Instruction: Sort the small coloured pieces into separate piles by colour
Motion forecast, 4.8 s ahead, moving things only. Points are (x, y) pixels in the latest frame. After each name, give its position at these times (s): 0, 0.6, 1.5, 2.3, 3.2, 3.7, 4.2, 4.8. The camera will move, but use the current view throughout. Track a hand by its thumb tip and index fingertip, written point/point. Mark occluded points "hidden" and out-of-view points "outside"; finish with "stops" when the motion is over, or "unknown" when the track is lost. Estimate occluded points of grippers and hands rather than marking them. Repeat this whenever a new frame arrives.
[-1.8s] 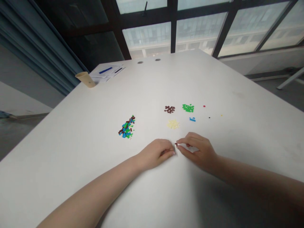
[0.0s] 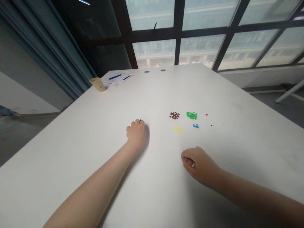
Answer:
small brown piece: hidden (176, 148) (181, 149) (181, 149) (181, 150) (182, 149) (181, 113) (178, 110)
left hand: (142, 126)/(142, 126) (145, 127)/(146, 127) (177, 147)/(179, 145) (180, 149)/(181, 146) (182, 152)/(180, 150) (183, 151)/(181, 150) (184, 152)/(183, 154) (184, 152)/(184, 154)
right hand: (187, 161)/(189, 167) (186, 160)/(188, 165) (185, 160)/(190, 165) (186, 157)/(188, 162) (185, 152)/(183, 150) (184, 151)/(184, 151) (183, 112)/(183, 113) (180, 109)/(178, 110)

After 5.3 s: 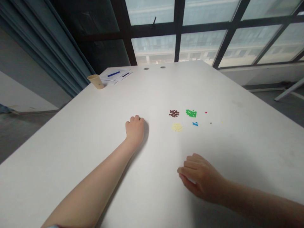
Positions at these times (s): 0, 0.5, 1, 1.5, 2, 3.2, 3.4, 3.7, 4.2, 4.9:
small green piece: hidden hidden (167, 134) (172, 138) (177, 145) (187, 154) (187, 151) (194, 128) (191, 109) (191, 110)
left hand: (140, 123)/(143, 123) (143, 124)/(144, 124) (165, 132)/(168, 132) (170, 139)/(171, 136) (175, 145)/(175, 139) (187, 161)/(187, 168) (188, 168)/(187, 172) (188, 168)/(188, 172) stops
right hand: (184, 174)/(185, 178) (183, 181)/(183, 185) (186, 177)/(186, 182) (187, 176)/(186, 181) (190, 162)/(187, 159) (191, 155)/(190, 156) (190, 153)/(189, 154) (197, 128)/(195, 130) (192, 107)/(192, 109) (195, 108)/(192, 110)

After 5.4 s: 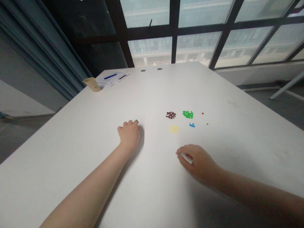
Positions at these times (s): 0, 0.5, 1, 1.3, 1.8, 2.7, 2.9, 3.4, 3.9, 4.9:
small blue piece: hidden hidden (170, 141) (173, 143) (178, 150) (184, 142) (195, 126) stops
left hand: (138, 125)/(137, 125) (148, 129)/(150, 129) (172, 142)/(172, 141) (174, 144)/(174, 144) (178, 151)/(177, 150) (178, 155)/(178, 152) (178, 155)/(179, 154) (178, 156)/(179, 156) (134, 121)/(134, 120) (138, 126)/(140, 126)
right hand: (181, 155)/(177, 156) (181, 162)/(176, 163) (181, 164)/(176, 165) (182, 163)/(177, 164) (181, 155)/(182, 154) (187, 143)/(185, 143) (198, 126)/(197, 127) (197, 127)/(195, 128) (186, 158)/(191, 162) (185, 158)/(190, 162)

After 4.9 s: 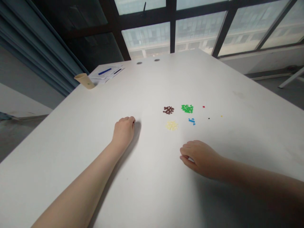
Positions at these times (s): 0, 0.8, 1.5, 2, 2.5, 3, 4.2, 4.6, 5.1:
small brown piece: hidden hidden (171, 146) (176, 156) (180, 135) (175, 109) hidden hidden hidden
small brown piece: hidden (136, 122) (136, 122) (136, 122) (136, 122) (136, 122) (140, 121) (168, 143) (173, 149)
left hand: (133, 124)/(135, 123) (134, 124)/(138, 122) (170, 148)/(166, 142) (175, 157)/(172, 148) (172, 147)/(174, 146) (175, 153)/(176, 153) (140, 123)/(142, 124) (168, 144)/(168, 144) (172, 151)/(171, 151)
right hand: (184, 157)/(189, 161) (183, 157)/(189, 161) (184, 157)/(189, 160) (182, 160)/(176, 156) (183, 137)/(180, 137) (177, 110)/(174, 110) (180, 157)/(185, 161) stops

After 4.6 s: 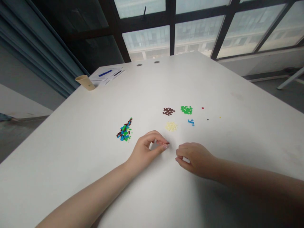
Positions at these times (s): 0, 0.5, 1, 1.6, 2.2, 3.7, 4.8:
small brown piece: (168, 144) (172, 150) (173, 152) (175, 156) (178, 122) (174, 111) hidden
left hand: (167, 145)/(167, 145) (171, 151)/(170, 152) (173, 153)/(172, 154) (175, 158)/(173, 158) (177, 168)/(176, 166) (132, 131)/(135, 131) (174, 160)/(170, 153)
right hand: (179, 158)/(184, 162) (180, 158)/(183, 161) (180, 156)/(179, 154) (180, 157)/(177, 158) (181, 122)/(180, 122) (178, 159)/(185, 165) (179, 162)/(186, 167)

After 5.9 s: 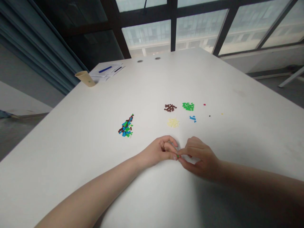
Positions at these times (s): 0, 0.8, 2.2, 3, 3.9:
small green piece: (179, 156) (198, 109) hidden hidden hidden
left hand: (178, 158)/(177, 148) (179, 156)/(180, 158) (132, 125)/(133, 126) (171, 143)/(173, 142) (171, 143)/(174, 144)
right hand: (181, 157)/(178, 157) (200, 108)/(199, 109) (178, 167)/(183, 170) (178, 167)/(183, 170) (177, 155)/(184, 161)

